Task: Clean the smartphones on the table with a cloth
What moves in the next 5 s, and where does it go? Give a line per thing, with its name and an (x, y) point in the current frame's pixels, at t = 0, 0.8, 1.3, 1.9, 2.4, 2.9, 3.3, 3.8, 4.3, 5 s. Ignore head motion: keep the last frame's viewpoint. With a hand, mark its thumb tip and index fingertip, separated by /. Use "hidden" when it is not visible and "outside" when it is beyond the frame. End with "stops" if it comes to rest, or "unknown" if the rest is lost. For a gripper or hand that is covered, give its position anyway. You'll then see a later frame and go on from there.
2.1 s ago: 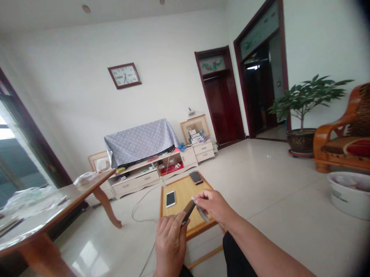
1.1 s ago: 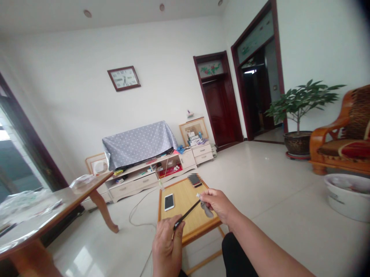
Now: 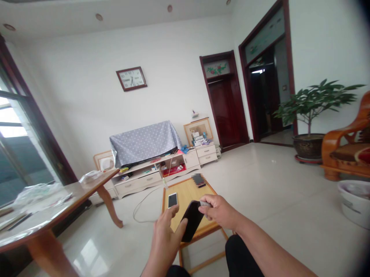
black smartphone: (192, 220) (188, 219) (189, 221) (190, 223) (189, 225) (188, 226) (186, 228) (190, 223) stops
small white cloth: (205, 205) (195, 210) (186, 224) (194, 213) (189, 223) (192, 216) (191, 218) (195, 211) (194, 208) (199, 206)
left hand: (184, 219)/(179, 208) (190, 225)/(192, 220) (186, 227)/(191, 226) (188, 230)/(192, 225) (188, 230)/(192, 226) (187, 231)/(191, 226) (188, 231)/(192, 229) (187, 226)/(188, 222) (187, 219)/(190, 218) (187, 223)/(190, 223)
right hand: (200, 209)/(201, 211) (194, 203)/(196, 204) (187, 213)/(191, 218) (194, 208)/(195, 214) (193, 211)/(193, 215) (192, 212)/(192, 216) (190, 211)/(192, 216) (197, 203)/(196, 209) (196, 209)/(192, 207) (201, 207)/(197, 209)

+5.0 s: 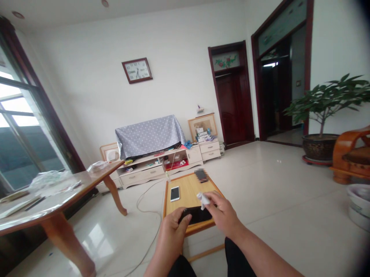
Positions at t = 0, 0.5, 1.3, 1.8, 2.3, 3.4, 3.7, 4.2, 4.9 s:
black smartphone: (195, 215) (195, 210) (195, 210) (196, 208) (193, 210) (191, 204) (191, 206) (193, 207) (187, 209)
small white cloth: (203, 200) (203, 197) (206, 197) (209, 195) (204, 199) (210, 192) (203, 191) (187, 205) (202, 191)
left hand: (190, 216)/(193, 215) (192, 219)/(194, 211) (190, 222)/(192, 213) (191, 219)/(192, 212) (190, 219)/(191, 212) (179, 207)/(181, 204) (185, 208)/(185, 205) (187, 213)/(187, 209) (180, 214)/(181, 210)
right hand: (205, 201)/(201, 203) (205, 201)/(204, 203) (205, 195)/(205, 200) (208, 193)/(208, 198) (202, 199)/(202, 204) (212, 189)/(209, 190) (204, 195)/(204, 197) (194, 202)/(194, 203) (202, 195)/(201, 196)

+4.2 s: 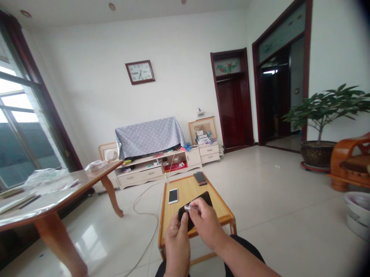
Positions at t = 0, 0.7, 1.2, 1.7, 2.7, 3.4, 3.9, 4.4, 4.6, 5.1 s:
black smartphone: (194, 209) (187, 212) (186, 207) (188, 207) (191, 218) (193, 214) (195, 217) (191, 215) (191, 219) (194, 226)
small white cloth: (187, 208) (203, 193) (188, 209) (186, 218) (194, 201) (201, 202) (196, 206) (203, 205) (201, 210) (202, 216)
left hand: (187, 216)/(187, 211) (180, 216)/(181, 212) (177, 213)/(178, 211) (177, 213)/(179, 210) (190, 215)/(190, 211) (188, 219)/(188, 212) (193, 217)/(193, 212) (185, 212)/(186, 207) (185, 208)/(187, 208) (189, 208)/(191, 211)
right hand: (194, 204)/(194, 205) (202, 197)/(201, 198) (195, 208)/(194, 209) (195, 212)/(193, 213) (196, 201)/(196, 204) (202, 200)/(202, 204) (200, 205)/(198, 210) (203, 208)/(201, 213) (202, 211)/(201, 215) (201, 217)/(202, 219)

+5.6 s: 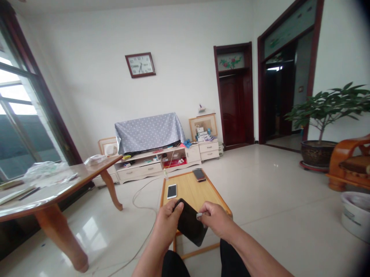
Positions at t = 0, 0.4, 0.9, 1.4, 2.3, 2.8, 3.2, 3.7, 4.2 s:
black smartphone: (190, 223) (187, 219) (187, 220) (185, 215) (189, 204) (198, 180) (207, 168) stops
small white cloth: (201, 215) (202, 217) (197, 221) (209, 212) (205, 211) (209, 188) (210, 177) stops
left hand: (186, 204)/(187, 209) (182, 202)/(183, 206) (180, 204)/(182, 209) (174, 201)/(176, 204) (180, 193)/(180, 198) (187, 175)/(188, 180) (201, 173)/(193, 171) (205, 171)/(196, 167) (204, 172)/(197, 167)
right hand: (200, 217)/(201, 217) (199, 221)/(197, 211) (198, 224)/(195, 209) (208, 206)/(208, 211) (198, 202)/(199, 208) (206, 181)/(208, 185) (210, 171)/(211, 175) stops

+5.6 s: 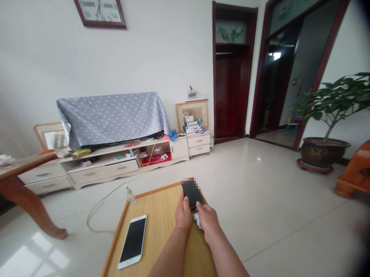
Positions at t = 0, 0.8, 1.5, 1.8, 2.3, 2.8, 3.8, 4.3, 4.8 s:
small white cloth: (198, 220) (201, 213) (199, 215) (198, 215) (203, 211) (203, 242) outside outside outside
white smartphone: (134, 241) (134, 241) (134, 241) (134, 241) (134, 241) (134, 241) (143, 253) outside outside
left hand: (185, 198)/(185, 192) (187, 201)/(184, 192) (189, 199)/(184, 192) (190, 199)/(183, 192) (184, 197)/(179, 193) (176, 230)/(169, 219) outside/(125, 258) outside outside
right hand: (196, 201)/(197, 211) (202, 198)/(203, 201) (201, 199)/(200, 195) (200, 199)/(199, 195) (209, 197)/(205, 197) (206, 224)/(203, 226) outside outside outside

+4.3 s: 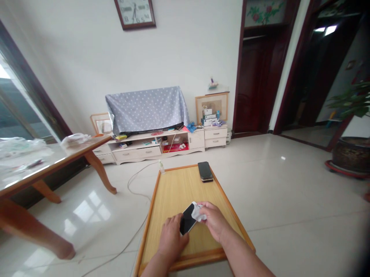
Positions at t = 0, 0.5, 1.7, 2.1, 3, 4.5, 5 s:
small white cloth: (198, 212) (187, 236) (194, 224) (186, 230) (185, 225) (170, 232) (172, 230)
white smartphone: (188, 219) (185, 223) (187, 227) (186, 227) (184, 228) (186, 223) (185, 224)
left hand: (184, 235)/(185, 217) (187, 241)/(188, 239) (181, 247)/(174, 224) (181, 247)/(173, 232) (178, 246)/(171, 230) (171, 242)/(170, 229) (175, 240)/(169, 228)
right hand: (200, 212)/(197, 207) (188, 235)/(187, 233) (197, 221)/(197, 223) (190, 230)/(186, 234) (181, 234)/(183, 223) (170, 238)/(168, 231) (175, 233)/(174, 225)

